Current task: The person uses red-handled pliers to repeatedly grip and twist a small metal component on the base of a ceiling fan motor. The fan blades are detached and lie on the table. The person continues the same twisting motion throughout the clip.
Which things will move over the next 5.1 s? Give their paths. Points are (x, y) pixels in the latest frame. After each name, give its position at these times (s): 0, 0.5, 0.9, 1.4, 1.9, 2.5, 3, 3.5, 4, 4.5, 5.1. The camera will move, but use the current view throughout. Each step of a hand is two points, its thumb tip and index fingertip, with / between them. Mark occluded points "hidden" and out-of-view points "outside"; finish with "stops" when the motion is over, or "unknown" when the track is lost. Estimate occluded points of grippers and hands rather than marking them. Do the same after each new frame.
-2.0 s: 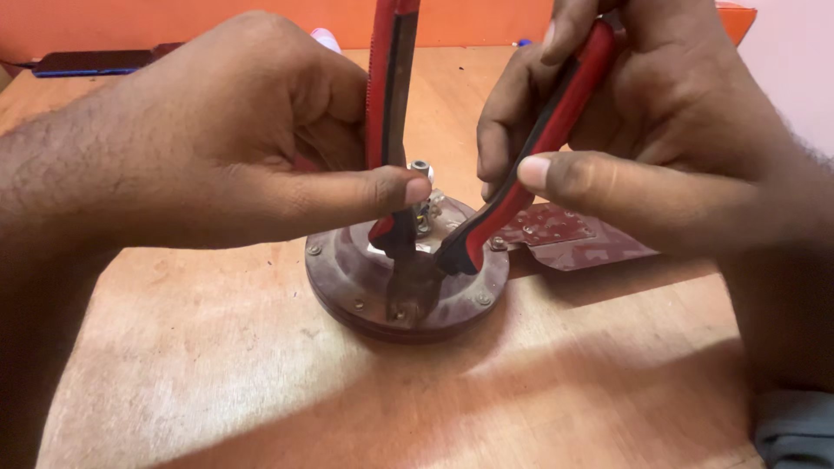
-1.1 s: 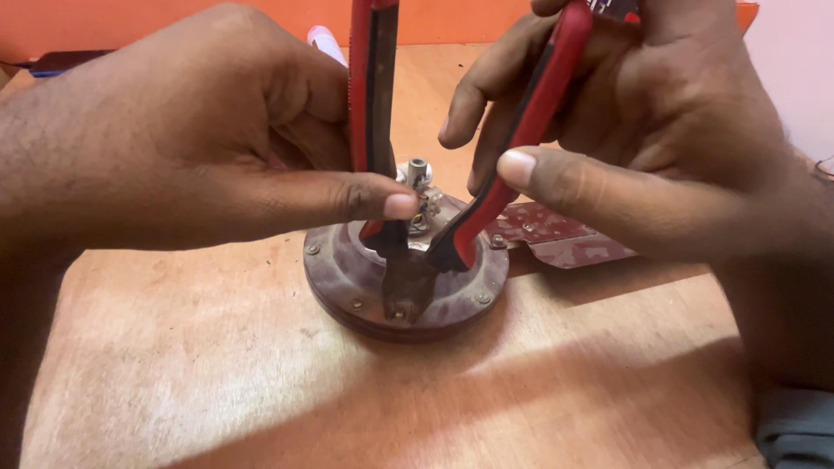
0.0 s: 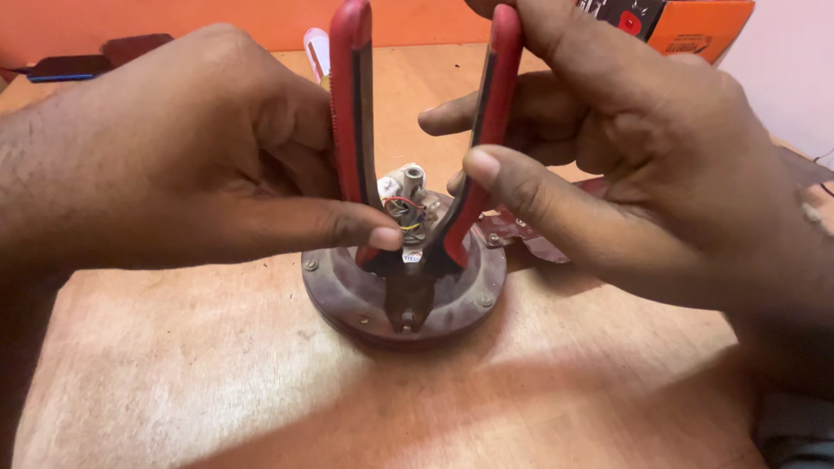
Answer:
red-handled pliers: (417, 193) (450, 195) (478, 186) (488, 172) (500, 170) (514, 188) (515, 195) (484, 183) (514, 172) (522, 196) (523, 202)
maroon ceiling fan motor with blades: (404, 270) (410, 273) (422, 275) (426, 273) (426, 275) (418, 278) (412, 281) (412, 275) (407, 276) stops
small metal screw: (407, 327) (448, 327) hidden hidden hidden hidden (452, 327) (453, 327) hidden hidden (450, 317)
left hand: (368, 243)/(353, 213) (424, 265)/(366, 217) (459, 256)/(390, 225) (465, 249)/(392, 228) (486, 323)/(392, 190) (468, 357)/(394, 213) (477, 200)/(448, 216) (468, 205)/(400, 210) (535, 254)/(429, 237) (553, 324)/(438, 245) (479, 208)/(435, 169)
right hand: (482, 173)/outside (453, 215)/(492, 16) (456, 208)/(496, 26) (452, 210)/(489, 30) (460, 192)/(487, 41) (539, 185)/(459, 49) (532, 169)/(455, 44) (510, 110)/(517, 53) (499, 186)/(505, 58) (521, 236)/(488, 31) (586, 207)/(479, 24)

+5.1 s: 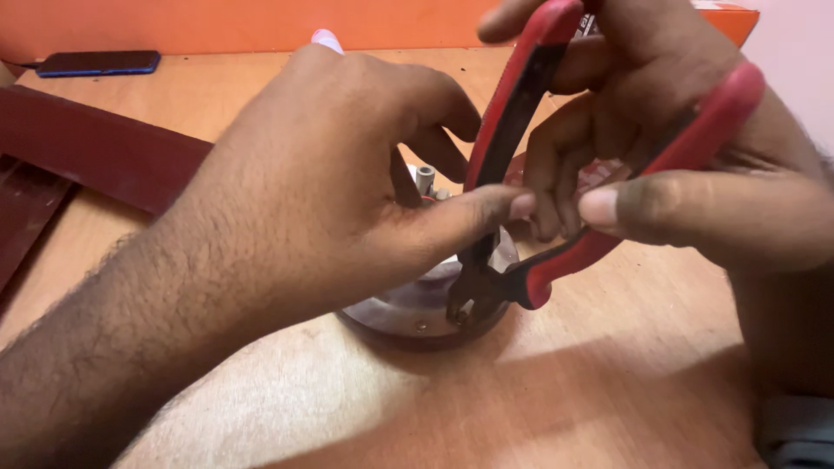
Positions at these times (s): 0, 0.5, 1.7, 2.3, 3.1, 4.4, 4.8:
red-handled pliers: (545, 202) (535, 197) (522, 191) (522, 187) (521, 188) (524, 188) (528, 193)
left hand: (500, 207)/(454, 167) (500, 192)/(450, 179) (486, 180)/(438, 177) (479, 179)/(431, 183) (473, 178)/(426, 177) (471, 181)/(426, 183) (474, 189)/(424, 189)
right hand: (611, 207)/(506, 22) (580, 152)/(619, 131) (572, 96)/(638, 69) (588, 97)/(651, 84) (591, 95)/(647, 79) (585, 65)/(636, 61) (596, 76)/(661, 77)

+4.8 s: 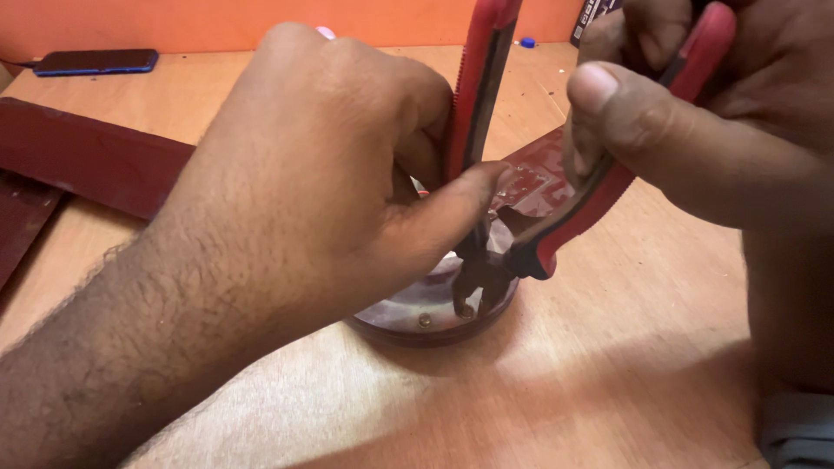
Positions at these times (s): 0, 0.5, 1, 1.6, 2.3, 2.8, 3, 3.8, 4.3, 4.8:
red-handled pliers: (528, 189) (530, 185) (526, 186) (523, 182) (515, 188) (528, 194) (543, 179) (541, 172) (563, 167) (561, 179)
small metal screw: (467, 310) (467, 310) (467, 310) (467, 310) (469, 319) (481, 320) hidden hidden hidden (497, 309)
left hand: (473, 185)/(422, 186) (468, 176)/(423, 175) (471, 178)/(428, 179) (481, 183)/(430, 178) (452, 224)/(412, 215) (488, 265)/(423, 249) (509, 256)/(437, 247) (469, 307)/(393, 189) (423, 354)/(400, 184) (396, 358)/(418, 159)
right hand: (597, 67)/(664, 67) (615, 63)/(670, 48) (601, 61)/(665, 62) (586, 45)/(647, 62) (566, 60)/(611, 65) (585, 164)/(600, 75) (506, 205)/(579, 60) (515, 119)/(537, 46) (592, 119)/outside (641, 131)/(491, 21)

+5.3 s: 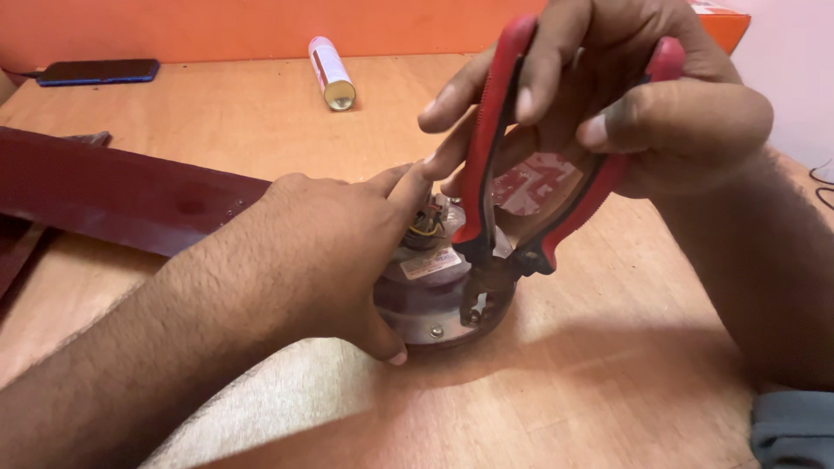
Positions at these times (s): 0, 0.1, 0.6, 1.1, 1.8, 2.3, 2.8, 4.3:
red-handled pliers: (537, 182) (536, 182) (539, 177) (536, 178) (534, 186) (515, 180) (506, 190) (532, 184)
maroon ceiling fan motor with blades: (420, 275) (419, 274) (418, 273) (419, 274) (416, 278) (406, 278) (400, 283) (415, 276)
small metal screw: (476, 317) (471, 312) (471, 312) (465, 319) (460, 325) (448, 324) hidden hidden
left hand: (378, 367)/(421, 162) (374, 365)/(406, 178) (373, 353)/(403, 168) (365, 350)/(410, 161) (484, 152)/(490, 232) (463, 130)/(547, 165) (489, 223)/(526, 190) (540, 314)/(542, 185)
right hand: (592, 137)/(548, 117) (600, 137)/(527, 105) (618, 132)/(530, 77) (600, 110)/(596, 99) outside/(516, 42) (596, 45)/(539, 61) (511, 98)/(524, 74) (559, 133)/(437, 57)

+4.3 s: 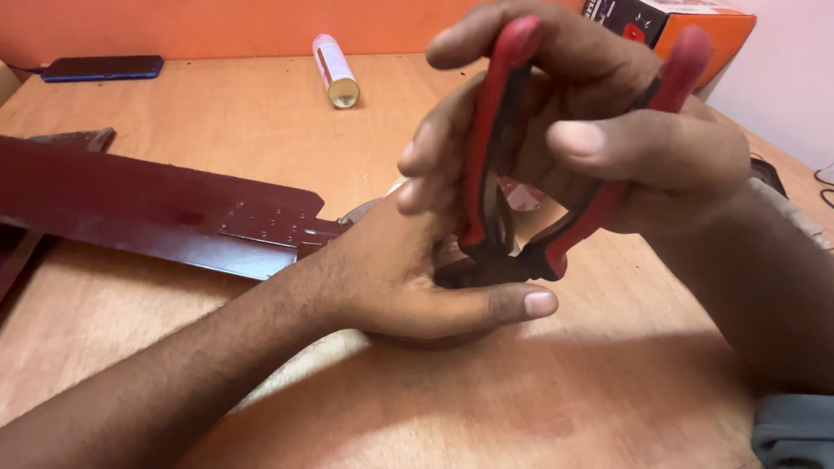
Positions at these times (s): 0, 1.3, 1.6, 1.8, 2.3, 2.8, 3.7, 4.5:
red-handled pliers: (545, 182) (535, 175) (525, 167) (523, 173) (512, 181) (519, 171) (559, 178) (562, 175)
left hand: (550, 311)/(551, 184) (537, 270)/(508, 267) (523, 263)/(485, 279) (520, 264)/(495, 262) (513, 278)/(509, 267) (537, 293)/(473, 287) (528, 300)/(507, 262) (536, 313)/(508, 259)
right hand: (574, 133)/(452, 55) (579, 90)/(537, 27) (466, 201)/(559, 3) (456, 205)/(554, 18) (449, 226)/(563, 9) (456, 166)/(527, 14) (623, 155)/(499, 31) (636, 154)/(510, 62)

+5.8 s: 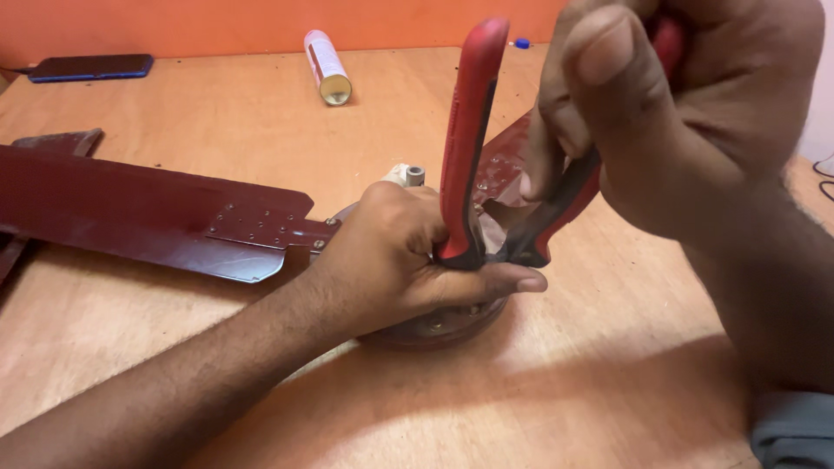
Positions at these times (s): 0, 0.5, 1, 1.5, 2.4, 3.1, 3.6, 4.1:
red-handled pliers: (511, 189) (510, 193) (526, 204) (530, 189) (518, 177) (523, 164) (525, 165) (484, 173)
left hand: (529, 293)/(450, 273) (523, 287)/(471, 277) (532, 309)/(470, 285) (519, 289)/(514, 263) (513, 291)/(501, 268) (522, 299)/(517, 212) (492, 221)/(486, 143) (448, 216)/(454, 84)
right hand: (603, 53)/(587, 84) (554, 93)/(493, 53) (647, 109)/(509, 90) (538, 180)/(526, 55) (475, 194)/(514, 50) (500, 145)/(573, 71) (560, 124)/(561, 64) (670, 17)/(585, 81)

